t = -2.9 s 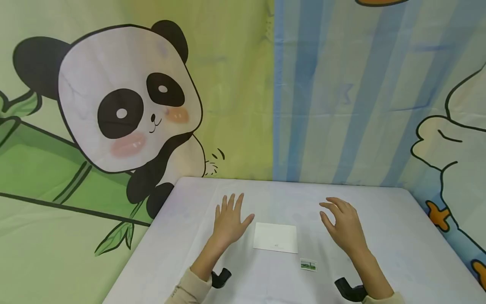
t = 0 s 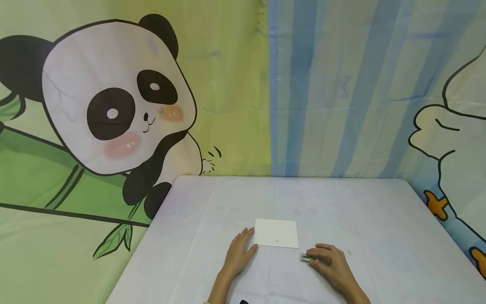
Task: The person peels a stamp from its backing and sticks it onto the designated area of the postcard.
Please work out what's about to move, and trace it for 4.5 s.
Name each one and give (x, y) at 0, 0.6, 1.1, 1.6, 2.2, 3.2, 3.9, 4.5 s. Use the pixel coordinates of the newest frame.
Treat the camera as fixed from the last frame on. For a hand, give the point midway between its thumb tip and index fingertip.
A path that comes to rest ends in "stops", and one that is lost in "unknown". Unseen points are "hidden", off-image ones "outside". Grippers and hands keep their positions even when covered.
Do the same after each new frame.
green picture stamp: (307, 257) (308, 258) (305, 256) (305, 253) (300, 254) (286, 254) (283, 249) (285, 229)
translucent stamp backing: hidden hidden hidden hidden (300, 254) (286, 254) (283, 249) (285, 229)
left hand: (253, 238) (250, 236) (250, 236) (254, 238) (273, 249) (283, 261) (281, 256) (279, 233)
right hand: (307, 261) (307, 262) (307, 260) (309, 256) (303, 255) (289, 257) (285, 252) (285, 233)

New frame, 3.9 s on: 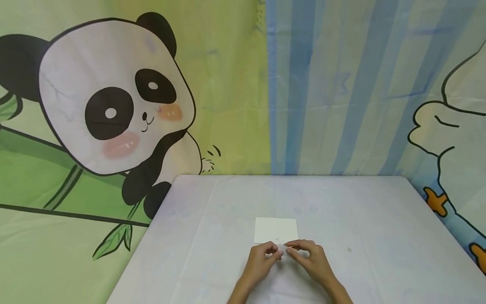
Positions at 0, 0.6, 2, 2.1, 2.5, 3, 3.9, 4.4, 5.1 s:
green picture stamp: (283, 247) (285, 228) (288, 225) (288, 225) (290, 224) (290, 224) (289, 227) stops
translucent stamp backing: (283, 247) (285, 228) (288, 225) (288, 225) (290, 224) (290, 224) (289, 227) stops
left hand: (281, 255) (279, 231) (280, 228) (279, 228) (281, 229) (282, 230) (284, 231) stops
right hand: (285, 250) (285, 232) (290, 229) (289, 229) (292, 228) (292, 228) (287, 230) stops

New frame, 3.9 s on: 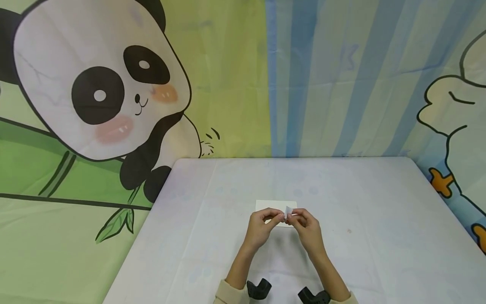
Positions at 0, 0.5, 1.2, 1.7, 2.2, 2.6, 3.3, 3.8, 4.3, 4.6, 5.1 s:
green picture stamp: (289, 213) (288, 213) (287, 214) (286, 215) (284, 215) (279, 213) (279, 214) (279, 214) (282, 216) (284, 217) (289, 216)
translucent stamp backing: (289, 213) (288, 213) (286, 214) (286, 215) (284, 215) hidden hidden hidden (286, 217) (289, 218) (298, 219)
right hand: (287, 216) (286, 215) (285, 216) (286, 215) (285, 216) (282, 218) (282, 219) (283, 219) (287, 217) (291, 215) (304, 214)

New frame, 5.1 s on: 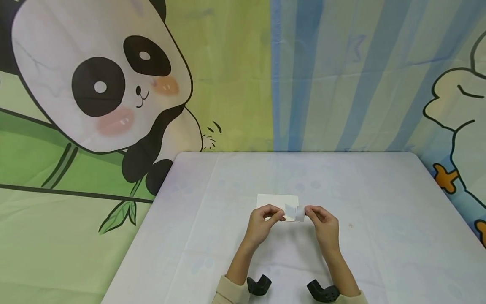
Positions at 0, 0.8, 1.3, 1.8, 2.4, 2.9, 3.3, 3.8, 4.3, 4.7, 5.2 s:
translucent stamp backing: (300, 214) (336, 229) (350, 230) stops
right hand: (305, 209) (344, 222) (360, 231) (359, 226) (309, 207) (297, 211) (295, 214) (294, 215) (294, 216) (293, 215) (299, 207)

